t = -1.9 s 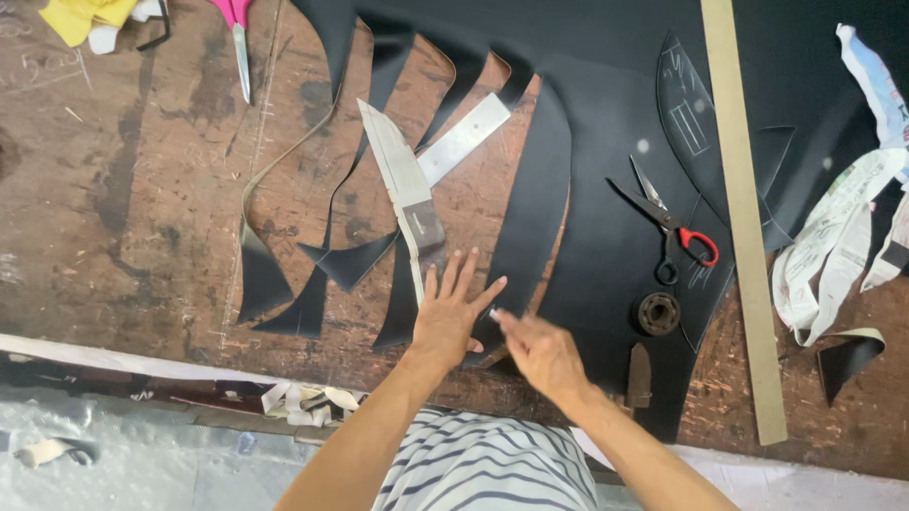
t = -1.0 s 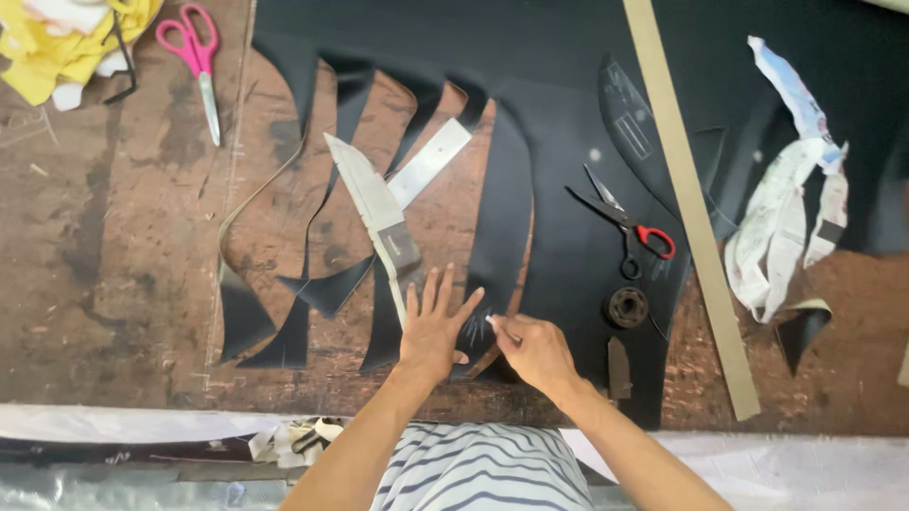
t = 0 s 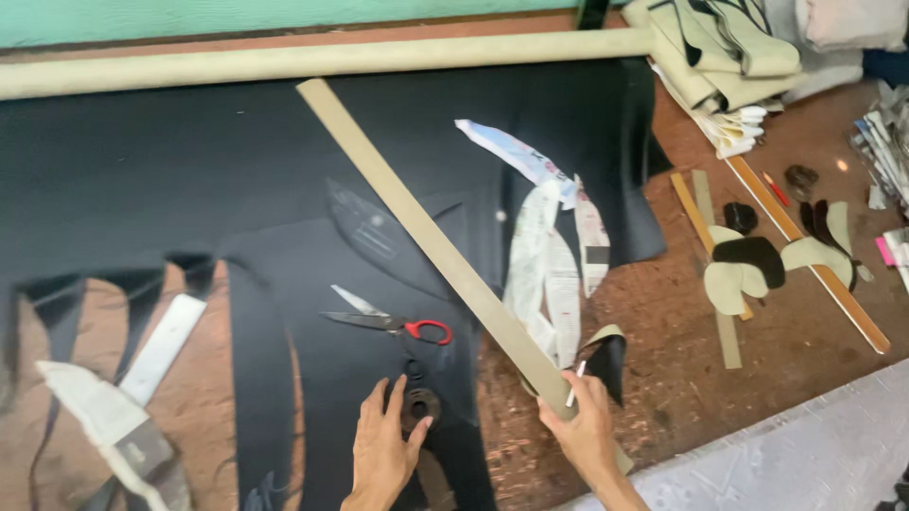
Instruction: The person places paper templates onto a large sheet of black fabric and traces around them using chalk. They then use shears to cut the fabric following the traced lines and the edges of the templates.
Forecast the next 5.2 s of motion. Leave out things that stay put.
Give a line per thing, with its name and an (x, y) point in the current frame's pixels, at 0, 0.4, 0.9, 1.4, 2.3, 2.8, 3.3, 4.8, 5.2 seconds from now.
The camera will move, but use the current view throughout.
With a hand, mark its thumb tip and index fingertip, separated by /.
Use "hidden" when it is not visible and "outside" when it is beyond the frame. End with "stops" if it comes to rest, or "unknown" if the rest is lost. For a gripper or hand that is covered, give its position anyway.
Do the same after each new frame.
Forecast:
white chalk stick: (575, 383) (746, 398) (591, 302) (398, 272) (594, 362) (569, 378) hidden outside outside
long tan strip ruler: (443, 255) (632, 262) (679, 210) stops
round metal bearing weight: (419, 409) (446, 390) hidden hidden (567, 389) stops
red and black handled shears: (393, 325) (393, 325) (393, 325) (388, 286) (561, 361) (515, 351) stops
curved newspaper template: (125, 433) (125, 433) (125, 433) (125, 433) (219, 290) hidden hidden outside hidden
left hand: (425, 418)/(400, 377) (460, 403)/(440, 357) (550, 399)/(538, 355) (296, 470)/(274, 459) (250, 334)/(194, 326) unknown
right hand: (543, 404)/(561, 376) (704, 401)/(731, 385) (576, 321)/(575, 307) (385, 309)/(389, 281) (575, 374)/(577, 362) (578, 414)/(565, 389) (705, 446)/(691, 425) outside outside

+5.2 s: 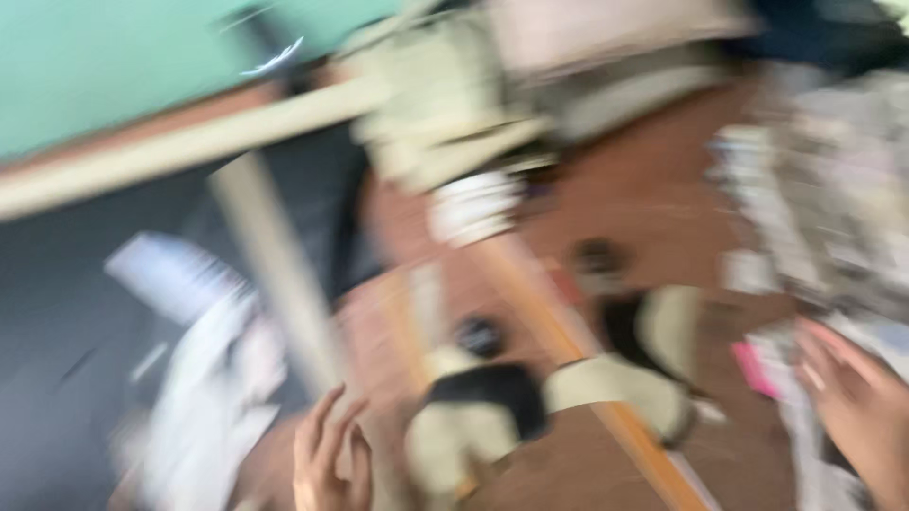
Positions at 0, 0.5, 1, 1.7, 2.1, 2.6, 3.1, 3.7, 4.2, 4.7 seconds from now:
white chalk stick: (693, 363) (397, 446) hidden hidden outside outside outside outside outside outside
flat brown pointed weight: outside outside outside outside outside outside outside outside outside (19, 510)
left hand: (361, 424)/(365, 397) outside outside outside outside outside outside outside outside outside
right hand: (800, 347)/(796, 324) (415, 432)/(410, 398) outside outside outside outside outside outside outside outside

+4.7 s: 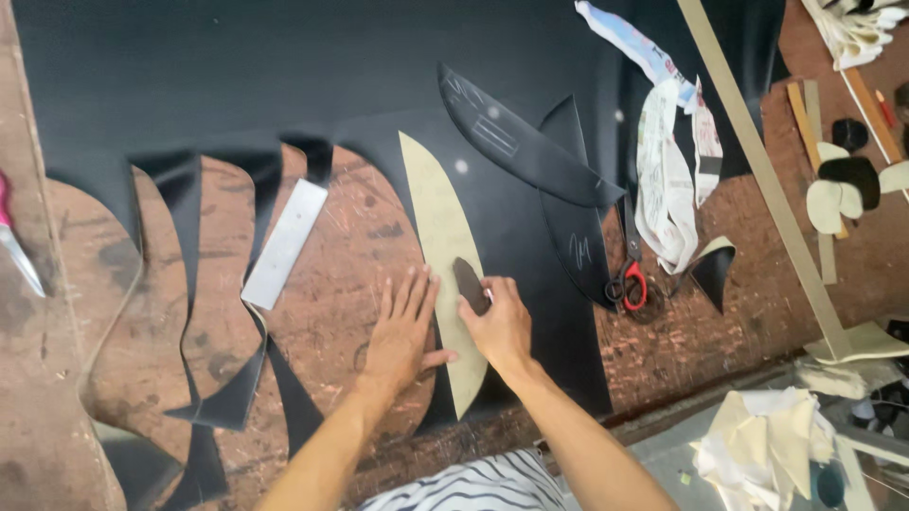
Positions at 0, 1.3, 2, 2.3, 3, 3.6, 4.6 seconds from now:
white chalk stick: (489, 292) (560, 252) stops
round metal bearing weight: (643, 301) (643, 301) (605, 320) (613, 345) (459, 295) stops
red and black handled shears: (631, 261) (631, 261) (631, 261) (631, 261) (631, 261) (595, 252) (522, 368)
flat brown pointed weight: (470, 285) (436, 198) (436, 198) (436, 198) (436, 198) (408, 191) (437, 145)
left hand: (456, 361)/(432, 277) (289, 244)/(276, 221) (438, 386)/(448, 361) (456, 406)/(468, 375) (454, 392)/(459, 363) (426, 235)/(398, 190) (456, 377)/(463, 351)
right hand: (460, 300)/(482, 284) (631, 314)/(647, 294) (595, 338)/(622, 300) (588, 347)/(616, 318) (494, 304)/(514, 269) (582, 290)/(601, 258) (522, 405)/(520, 381)

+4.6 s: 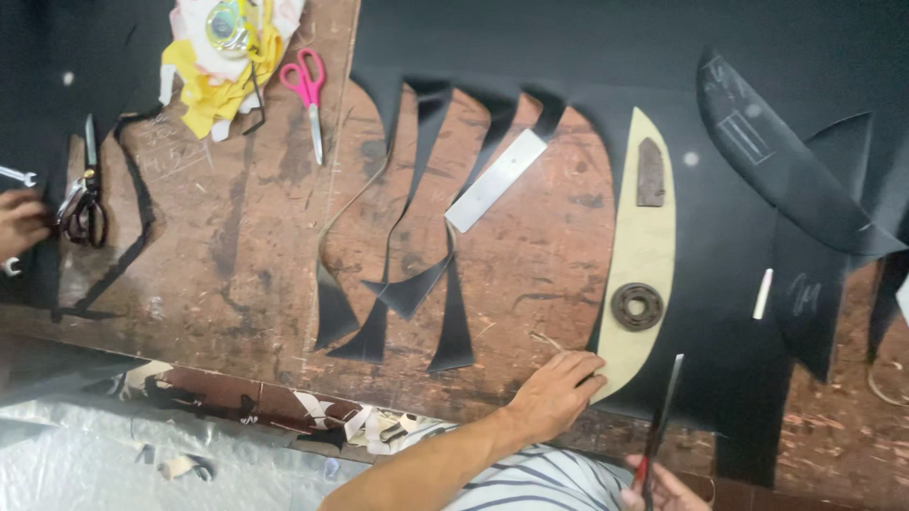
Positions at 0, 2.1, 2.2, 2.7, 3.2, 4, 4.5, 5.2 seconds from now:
red and black handled shears: (656, 437) hidden (689, 418) (610, 486) (601, 472) (598, 477) (596, 481) (597, 473)
left hand: (585, 397)/(603, 377) (568, 410)/(567, 393) (553, 407)/(546, 394) (530, 382)/(524, 380) (583, 378)/(625, 365) (587, 376)/(620, 379) (588, 379)/(620, 384) (586, 393)/(624, 394)

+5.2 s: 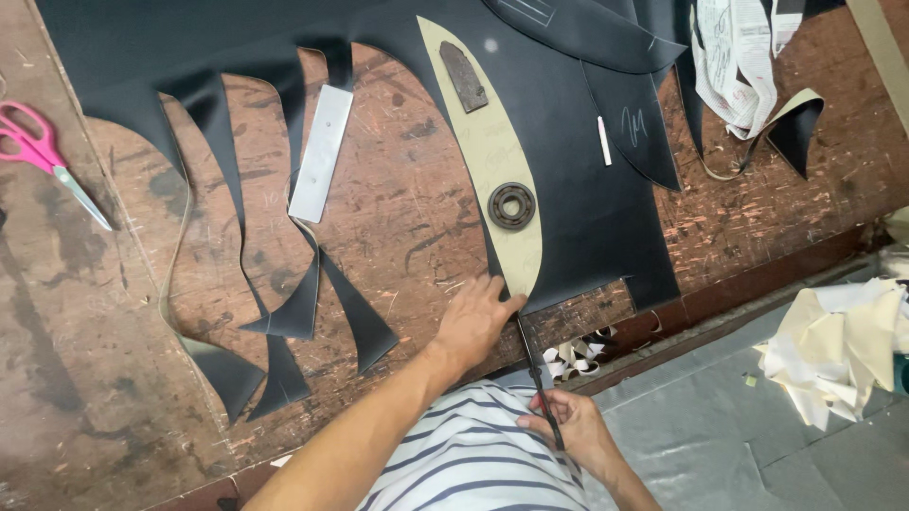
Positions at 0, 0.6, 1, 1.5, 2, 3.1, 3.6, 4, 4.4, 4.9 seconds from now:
round metal bearing weight: (511, 206) (511, 206) (511, 206) (511, 206) (511, 206) (484, 234) (496, 247) (507, 250) stops
red and black handled shears: (535, 376) (530, 361) (529, 354) (530, 353) (528, 345) hidden hidden (490, 347) (495, 334) (495, 318)
left hand: (495, 319)/(524, 300) (493, 332)/(523, 296) (493, 334)/(522, 297) (497, 334)/(525, 299) (496, 339)/(525, 304) (507, 247)/(524, 216) (501, 277)/(517, 225) (458, 315)/(430, 242) (464, 321)/(437, 243) (471, 320)/(442, 239)
right hand: (520, 423)/(530, 412) (514, 405)/(523, 393) (513, 401)/(523, 391) (517, 398)/(524, 387) (513, 389)/(522, 379) unknown

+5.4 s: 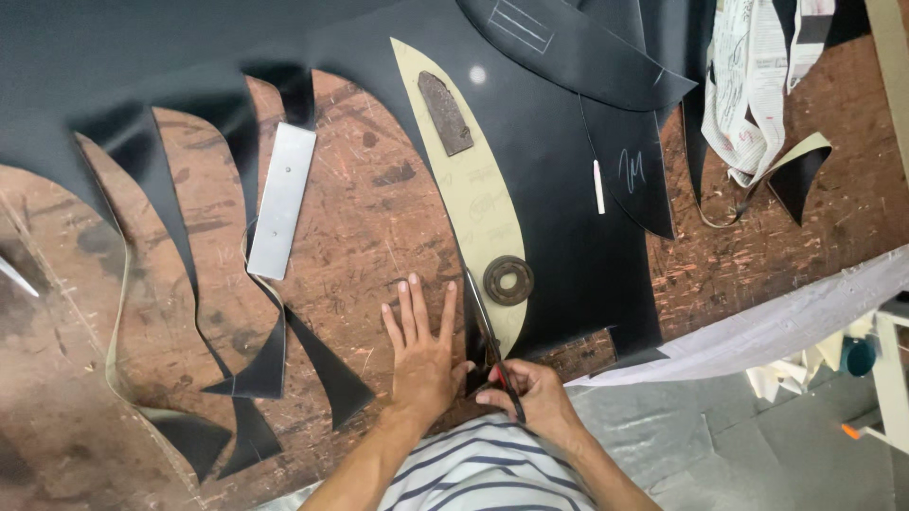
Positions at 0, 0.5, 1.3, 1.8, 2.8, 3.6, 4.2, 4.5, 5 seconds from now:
red and black handled shears: (491, 343) (488, 324) (475, 275) (468, 253) (455, 206) (442, 166) (434, 135) (434, 125) (563, 275)
left hand: (472, 368)/(448, 284) (476, 365)/(450, 282) (481, 372)/(458, 285) (479, 374)/(459, 287) (476, 379)/(466, 292) (478, 379)/(470, 290) (482, 377)/(475, 287) (478, 374)/(475, 284) (472, 163)/(463, 78)
right hand: (478, 396)/(491, 387) (477, 375)/(490, 363) (465, 329)/(475, 317) (457, 303)/(466, 295) (440, 255)/(451, 248) (426, 216)/(437, 207) (415, 174)/(427, 167) (414, 161)/(426, 157) (535, 310)/(556, 294)

